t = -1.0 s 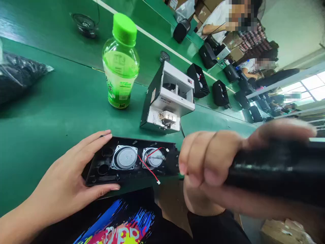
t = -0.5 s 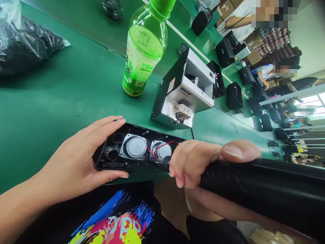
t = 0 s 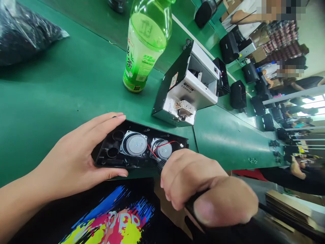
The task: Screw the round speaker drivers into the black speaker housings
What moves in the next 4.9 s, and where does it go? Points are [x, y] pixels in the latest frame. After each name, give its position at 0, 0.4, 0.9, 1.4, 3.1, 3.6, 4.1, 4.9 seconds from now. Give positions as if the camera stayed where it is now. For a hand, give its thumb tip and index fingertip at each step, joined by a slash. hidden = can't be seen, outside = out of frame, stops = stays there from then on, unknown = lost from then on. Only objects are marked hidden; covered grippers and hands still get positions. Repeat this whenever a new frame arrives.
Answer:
black electric screwdriver: [229, 220] hidden hidden hidden hidden hidden [278, 111] [256, 111]
black speaker housing with two drivers: [140, 147] [140, 149] [142, 150] [147, 152] [151, 153] stops
left hand: [126, 168]/[124, 116] [124, 168]/[124, 117] [122, 159]/[121, 118] [125, 158]/[136, 140] [132, 151]/[144, 143] [134, 152]/[146, 146] [133, 153]/[147, 140] [132, 151]/[144, 141]
right hand: [168, 225]/[166, 191] [202, 213]/[178, 216] unknown

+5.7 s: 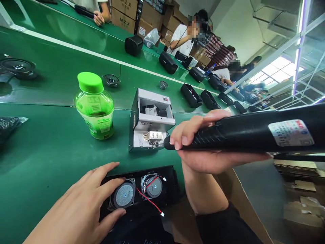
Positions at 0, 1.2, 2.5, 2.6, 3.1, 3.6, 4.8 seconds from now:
black electric screwdriver: [249, 132] [212, 156] [173, 169] [173, 172] [245, 125] [249, 157] [187, 229]
left hand: [116, 202]/[121, 183] [118, 197]/[121, 187] [112, 204]/[127, 185] [111, 203]/[126, 185] [112, 199]/[120, 184] [118, 199]/[126, 181] [118, 202]/[124, 185]

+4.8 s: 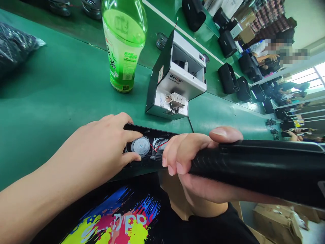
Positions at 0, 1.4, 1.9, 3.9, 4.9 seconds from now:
black electric screwdriver: [249, 166] hidden outside hidden hidden
black speaker housing with two drivers: [148, 147] [148, 149] [157, 147] [149, 146] [154, 148]
left hand: [129, 152]/[135, 141] [131, 152]/[136, 137] [136, 153]/[130, 112] [140, 163]/[131, 119] [134, 161]/[128, 117]

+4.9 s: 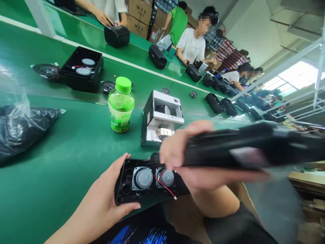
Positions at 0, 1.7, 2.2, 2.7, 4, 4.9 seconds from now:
black electric screwdriver: [229, 149] [261, 131] [216, 114] [238, 133] outside [182, 212]
black speaker housing with two drivers: [150, 180] [152, 183] [156, 182] [156, 182] [156, 182] hidden
left hand: [135, 194]/[127, 154] [136, 196]/[125, 153] [134, 147]/[132, 143] unknown

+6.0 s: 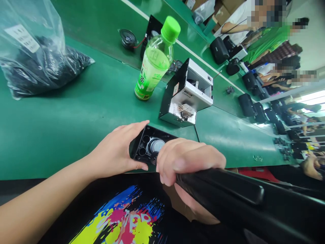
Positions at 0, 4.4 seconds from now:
black electric screwdriver: [239, 200] [177, 123]
black speaker housing with two drivers: [155, 147] [115, 16]
round black speaker driver: [177, 66] [205, 91]
round black speaker driver: [128, 38] [124, 45]
left hand: [149, 165]/[148, 122] [139, 50]/[134, 37]
right hand: [192, 181]/[168, 171] [203, 88]/[207, 85]

